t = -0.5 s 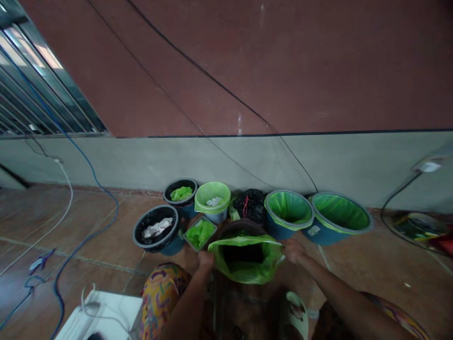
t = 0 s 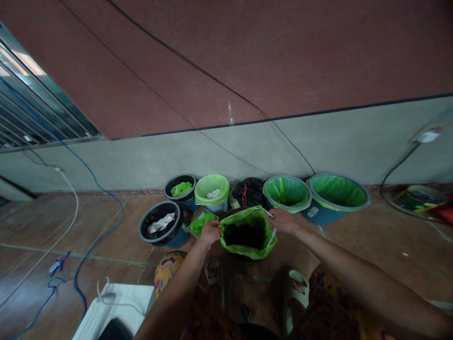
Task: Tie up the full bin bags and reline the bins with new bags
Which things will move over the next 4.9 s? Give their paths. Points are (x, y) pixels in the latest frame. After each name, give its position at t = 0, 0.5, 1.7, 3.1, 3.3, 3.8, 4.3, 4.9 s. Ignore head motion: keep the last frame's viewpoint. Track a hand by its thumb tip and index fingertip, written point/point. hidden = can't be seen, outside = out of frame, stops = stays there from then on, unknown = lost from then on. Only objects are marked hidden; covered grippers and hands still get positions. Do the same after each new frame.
left hand: (224, 231)/(223, 226) (238, 202)/(236, 197) (260, 215)/(262, 208) (256, 215)/(257, 227) (256, 216)/(257, 223) (259, 226)/(255, 231) (260, 224)/(259, 226) (246, 202)/(249, 206)
right hand: (269, 218)/(270, 225) (250, 206)/(248, 203) (256, 202)/(251, 201) (259, 221)/(259, 222) (261, 221)/(262, 219) (263, 220)/(260, 217) (259, 221)/(260, 222) (266, 204)/(260, 199)

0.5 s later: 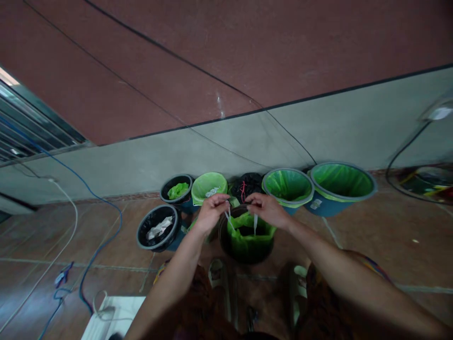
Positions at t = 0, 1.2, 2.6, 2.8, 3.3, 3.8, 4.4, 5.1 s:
left hand: (233, 205)/(231, 199) (259, 216)/(261, 208) (255, 215)/(257, 227) (255, 215)/(257, 223) (260, 226)/(256, 231) (260, 224)/(259, 226) (243, 202)/(248, 206) (248, 207)/(254, 209)
right hand: (247, 207)/(245, 204) (253, 203)/(248, 201) (259, 221)/(259, 222) (261, 221)/(261, 218) (263, 220)/(260, 216) (259, 222)/(260, 222) (265, 203)/(258, 198) (243, 215)/(245, 217)

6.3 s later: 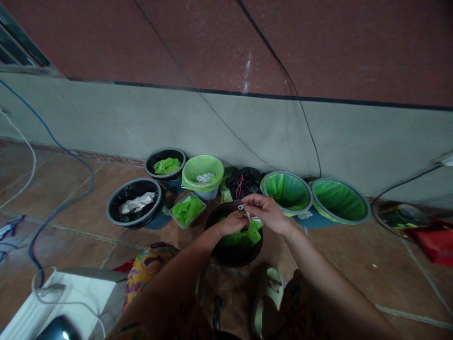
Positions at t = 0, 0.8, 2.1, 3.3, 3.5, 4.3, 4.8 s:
left hand: (251, 222)/(249, 226) (245, 213)/(243, 216) (239, 211)/(240, 214) (248, 220)/(246, 218) (249, 215)/(243, 217) (239, 216)/(244, 216) (239, 218)/(243, 218)
right hand: (244, 208)/(242, 204) (245, 220)/(247, 229) (248, 206)/(249, 206) (243, 212)/(239, 208) (251, 209)/(247, 196) (244, 217)/(240, 215) (247, 216)/(242, 216)

